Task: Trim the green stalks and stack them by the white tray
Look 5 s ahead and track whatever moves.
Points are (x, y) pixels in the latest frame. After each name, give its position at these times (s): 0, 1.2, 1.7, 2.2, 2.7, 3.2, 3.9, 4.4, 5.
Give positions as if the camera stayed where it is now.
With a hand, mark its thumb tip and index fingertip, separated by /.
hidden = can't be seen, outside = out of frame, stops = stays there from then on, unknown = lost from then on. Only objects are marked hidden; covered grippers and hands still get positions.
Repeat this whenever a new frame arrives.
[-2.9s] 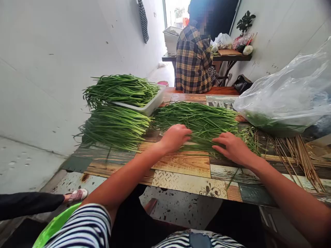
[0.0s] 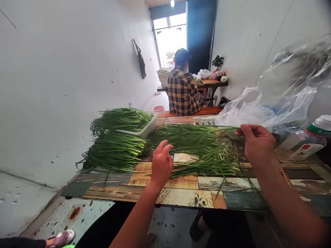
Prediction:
bunch of green stalks: (215, 129) (208, 109) (193, 126) (194, 131) (189, 129) (188, 131) (165, 128) (156, 142) (148, 154)
left hand: (166, 155)/(173, 147) (175, 145)/(178, 142) (178, 138)/(181, 131) (196, 134)/(193, 131) (187, 129)/(188, 132) (189, 132)/(192, 130) (151, 100)/(158, 103) unknown
right hand: (242, 126)/(244, 127) (235, 98)/(237, 104) (210, 113)/(209, 115) (204, 119)/(202, 125) (198, 129)/(193, 122) (196, 123)/(194, 134) (181, 146)/(177, 136) (176, 157)/(180, 165) (213, 135)/(212, 135)

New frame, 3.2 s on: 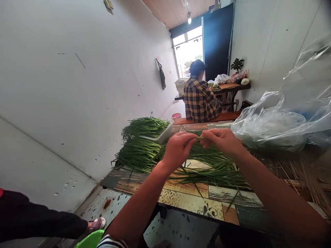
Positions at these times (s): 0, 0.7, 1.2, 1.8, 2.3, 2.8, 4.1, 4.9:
bunch of green stalks: (195, 138) (174, 135) (167, 147) (161, 157) (183, 158) (186, 162) (184, 159) (193, 163)
left hand: (196, 139)/(199, 138) (162, 113)/(168, 114) unknown
right hand: (202, 132)/(201, 142) (188, 152)/(186, 142) (186, 162)/(191, 171) (227, 142)/(226, 142) (220, 146)/(216, 145) (215, 157)/(210, 153) (231, 149)/(231, 150) (210, 161)/(212, 165)

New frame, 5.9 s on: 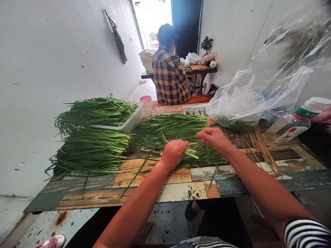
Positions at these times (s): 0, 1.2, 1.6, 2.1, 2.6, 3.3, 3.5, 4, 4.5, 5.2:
bunch of green stalks: (171, 147) (172, 149) (171, 149) (165, 147) (170, 144) (169, 145) (170, 145) (167, 147) (161, 143) (161, 141)
left hand: (184, 145)/(185, 146) (182, 149)/(187, 147) (182, 145)/(185, 145) (178, 141)/(182, 134) (183, 141)/(188, 136) (181, 143)/(186, 140) (182, 145)/(188, 142) (177, 147)/(186, 142) (173, 142)/(180, 138) (169, 142)/(174, 133)
right hand: (200, 133)/(200, 138) (194, 137)/(196, 141) (208, 126)/(208, 129) (210, 125)/(212, 124) (202, 130)/(202, 130) (204, 131)/(202, 126) (191, 141)/(189, 143) (209, 124)/(216, 132) (207, 127)/(210, 135) (208, 132)/(209, 133)

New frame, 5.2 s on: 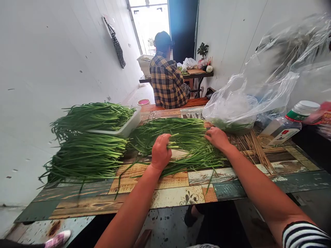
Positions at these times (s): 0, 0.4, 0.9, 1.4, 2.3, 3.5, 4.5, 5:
bunch of green stalks: (158, 145) (160, 148) (168, 148) (167, 150) (156, 146) (168, 147) (162, 144) hidden
left hand: (166, 146)/(172, 136) (173, 145)/(177, 138) (185, 146)/(188, 141) (183, 149)/(187, 146) (168, 140)/(170, 136) (184, 146)/(187, 145) (176, 139)/(176, 137) unknown
right hand: (205, 135)/(206, 136) (204, 129)/(203, 128) (197, 134)/(195, 135) (195, 140)/(192, 141) (202, 139)/(201, 137) (199, 133)/(202, 136) (175, 163)/(177, 163) (173, 173)/(169, 162)

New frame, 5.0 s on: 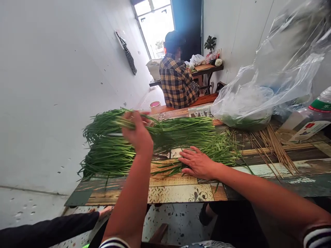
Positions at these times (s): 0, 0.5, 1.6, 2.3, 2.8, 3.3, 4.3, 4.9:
right hand: (182, 172)/(179, 161) (210, 132)/(210, 133) (201, 138)/(201, 140) (208, 138)/(201, 134) (200, 136)/(199, 140) (216, 130)/(215, 129) (206, 133)/(206, 131) (199, 141)/(198, 139)

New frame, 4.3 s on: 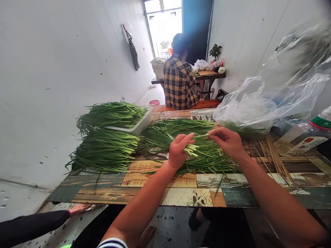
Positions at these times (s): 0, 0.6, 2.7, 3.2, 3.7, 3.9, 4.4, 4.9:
bunch of green stalks: (175, 145) (179, 145) hidden hidden (169, 117) (172, 137) (172, 144) (176, 147)
left hand: (192, 144)/(194, 134) (193, 146)/(198, 144) unknown
right hand: (210, 136)/(210, 135) (201, 144)/(200, 142) unknown

